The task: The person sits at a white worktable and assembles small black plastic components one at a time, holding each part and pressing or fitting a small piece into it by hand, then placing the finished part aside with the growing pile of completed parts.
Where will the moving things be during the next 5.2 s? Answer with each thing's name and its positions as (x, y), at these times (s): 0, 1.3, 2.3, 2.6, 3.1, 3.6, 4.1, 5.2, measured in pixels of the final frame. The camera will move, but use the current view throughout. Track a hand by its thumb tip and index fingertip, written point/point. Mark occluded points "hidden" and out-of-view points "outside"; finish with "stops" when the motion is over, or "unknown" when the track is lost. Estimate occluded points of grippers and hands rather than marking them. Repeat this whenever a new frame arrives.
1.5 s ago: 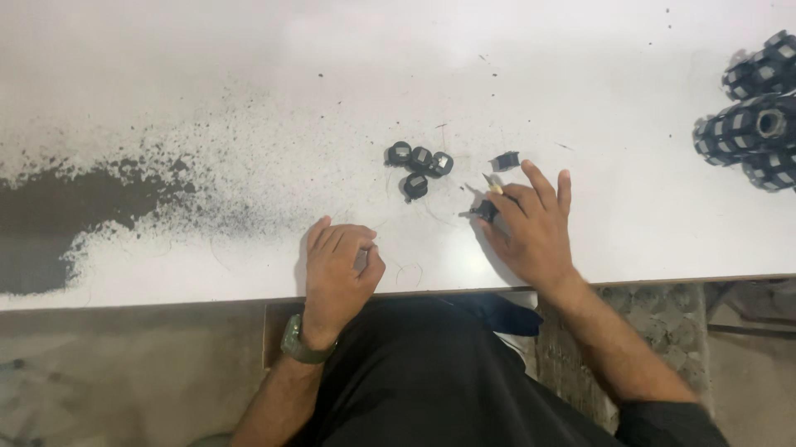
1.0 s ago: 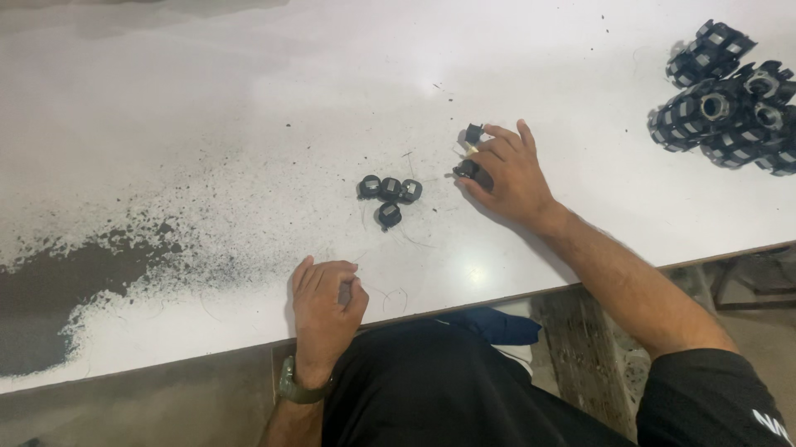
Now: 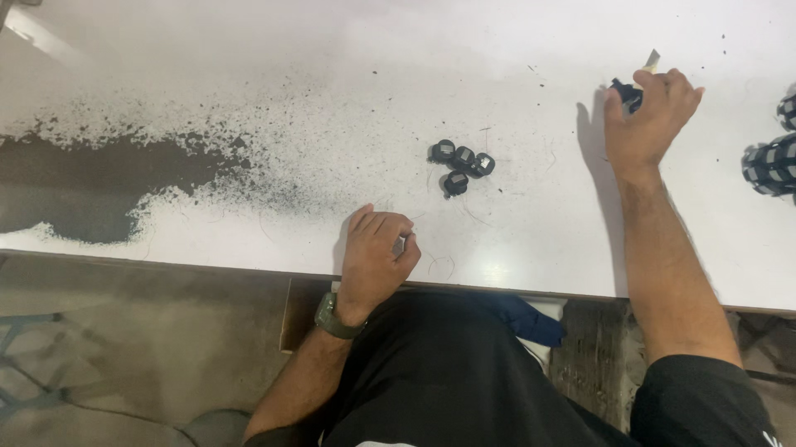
small blade with cream taped handle: (650, 63) (584, 105) (554, 141) (512, 208) (509, 215) (480, 220) (499, 219) (487, 255)
bunch of black plastic components: (627, 96) (651, 98) stops
small round black plastic component: (455, 184) (455, 184) (447, 241) (468, 237) (474, 239) (468, 236) (476, 235) (475, 231)
left hand: (409, 237)/(409, 230) (438, 321)/(437, 289) (456, 243)/(453, 221) (479, 242)/(470, 225) (436, 233)/(426, 207) (468, 256)/(456, 248) (470, 260)/(461, 241) (464, 248)/(464, 237)
right hand: (607, 99)/(628, 78) (575, 125)/(580, 122) (557, 161)/(555, 156) (521, 231)/(515, 219) (519, 237)/(510, 222) (468, 256)/(476, 228) (483, 249)/(494, 230) (481, 257)/(489, 245)

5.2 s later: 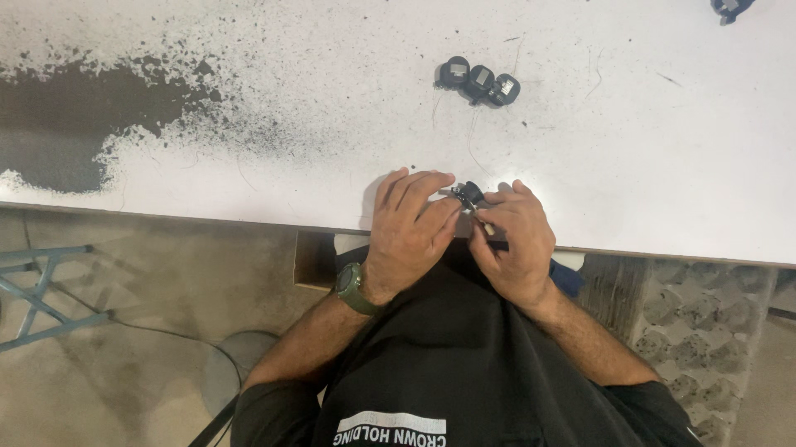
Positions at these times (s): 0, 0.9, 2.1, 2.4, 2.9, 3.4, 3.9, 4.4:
small blade with cream taped handle: (483, 221) (479, 220) (497, 187) (488, 175) (494, 180) (492, 185) (490, 185) (507, 194)
left hand: (455, 213)/(455, 202) (453, 208)/(450, 200) (440, 210)/(431, 190) (455, 210)/(454, 191) (457, 213)/(457, 201) (455, 211)/(454, 203) (447, 213)/(443, 207) (447, 218)/(441, 205)
right hand: (477, 222)/(485, 211) (479, 226)/(485, 224) (494, 216)/(487, 203) (469, 217)/(479, 188) (472, 217)/(485, 191) (473, 225)/(481, 199) (473, 225)/(481, 199) (487, 220)/(492, 207)

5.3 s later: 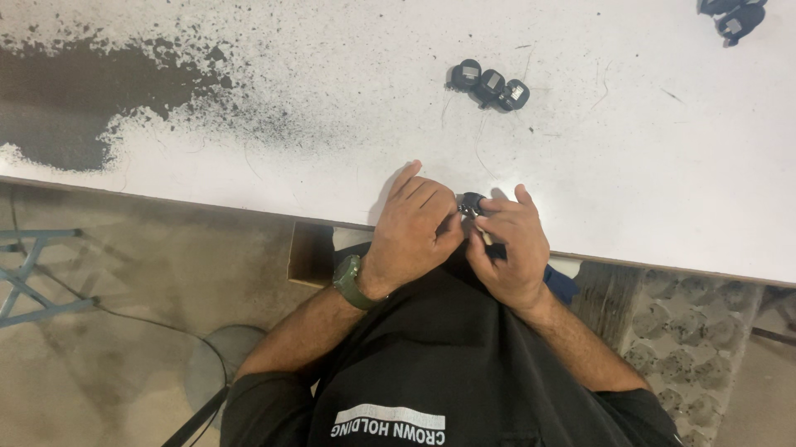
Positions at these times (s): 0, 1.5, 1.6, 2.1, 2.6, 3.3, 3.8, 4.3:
small blade with cream taped handle: (480, 227) (485, 225) (486, 226) (485, 224) (501, 178) (621, 150) (571, 49) (515, 105)
small round black plastic component: (470, 205) (475, 209) (475, 210) (476, 207) (473, 203) (720, 87) stops
small round black plastic component: (514, 94) (514, 94) (514, 94) (514, 94) (514, 94) (514, 94) (514, 94) (498, 132)
left hand: (456, 215)/(448, 212) (459, 220)/(454, 217) (459, 220)/(454, 217) (456, 219)/(455, 212) (456, 214)/(451, 213) (458, 216)/(456, 212) (359, 174)/(347, 167) (347, 180)/(334, 175)
right hand: (474, 230)/(483, 222) (483, 232)/(488, 224) (483, 232)/(488, 224) (485, 229)/(486, 224) (478, 219)/(487, 190) (594, 176)/(606, 164) (556, 98)/(557, 71) (497, 147)/(510, 124)

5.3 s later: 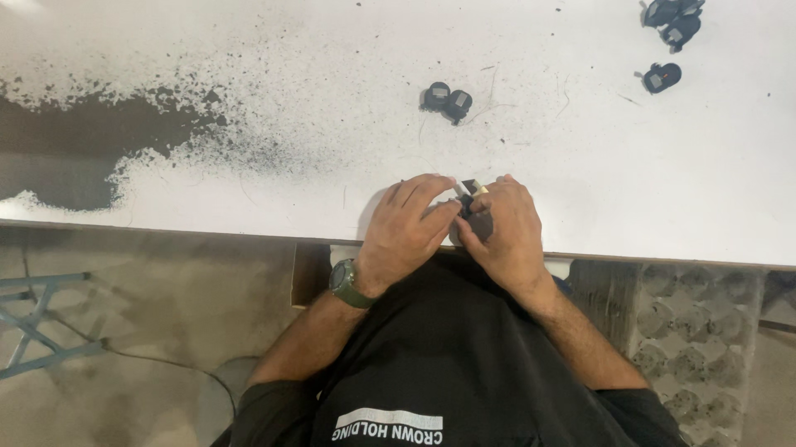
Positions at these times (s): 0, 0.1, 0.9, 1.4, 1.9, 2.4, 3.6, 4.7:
small blade with cream taped handle: (476, 190) (477, 189) (481, 212) (473, 224) (472, 226) (472, 226) (471, 227) (463, 227)
left hand: (451, 219)/(456, 205) (445, 223)/(449, 210) (448, 217)/(445, 207) (447, 216)/(445, 205) (444, 217)/(442, 208) (446, 212)/(446, 206) (441, 212)/(439, 206) (437, 211)/(437, 204)
right hand: (459, 221)/(476, 206) (459, 219)/(476, 203) (480, 217)/(487, 209) (470, 229)/(483, 219) (467, 227)/(475, 219) (467, 227)/(474, 219) (464, 225)/(472, 218) (460, 227)/(464, 220)

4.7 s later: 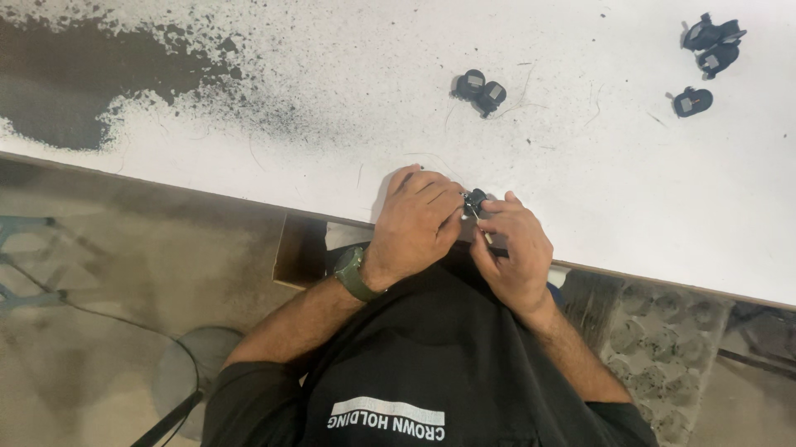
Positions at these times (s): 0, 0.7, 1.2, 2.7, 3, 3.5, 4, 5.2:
small blade with cream taped handle: (483, 228) (492, 212) (505, 214) (506, 190) (506, 192) (509, 197) (507, 198) (498, 237)
small round black plastic component: (474, 202) (478, 203) (474, 199) (486, 212) stops
left hand: (459, 209)/(461, 201) (457, 213)/(463, 202) (456, 210)/(453, 204) (471, 226)/(487, 194) (462, 223)/(469, 211) (468, 221)/(473, 213) (480, 229)/(487, 219) (474, 216)/(471, 214)
right hand: (478, 228)/(485, 221) (481, 233)/(487, 224) (510, 227)/(512, 223) (494, 229)/(500, 203) (489, 231)/(497, 205) (487, 232)/(503, 208) (489, 236)/(502, 210) (491, 238)/(505, 230)

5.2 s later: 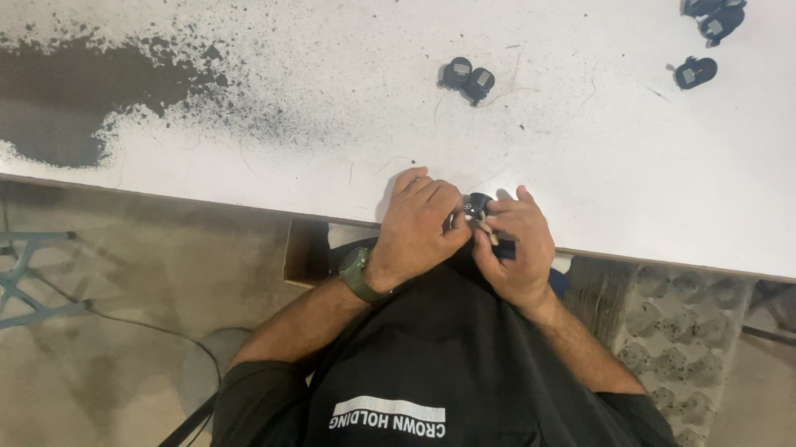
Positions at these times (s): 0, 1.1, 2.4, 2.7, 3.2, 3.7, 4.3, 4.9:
small blade with cream taped handle: (486, 228) (491, 222) (495, 159) (495, 161) (495, 160) (653, 125) (599, 139) (603, 145)
small round black plastic component: (476, 205) (481, 199) (484, 189) (484, 190) (485, 190) (593, 125) (651, 98) (651, 98)
left hand: (459, 209)/(455, 208) (464, 211)/(457, 208) (309, 142)/(305, 136) (311, 144)/(307, 139) (312, 145)/(308, 139) (309, 144)/(302, 137) (292, 118)/(272, 87) (504, 95)/(492, 86)
right hand: (480, 229)/(491, 221) (486, 225)/(491, 216) (462, 201)/(482, 175) (464, 201)/(482, 177) (462, 202)/(482, 177) (586, 151)/(626, 126) (580, 159)/(589, 153) (583, 168)/(591, 161)

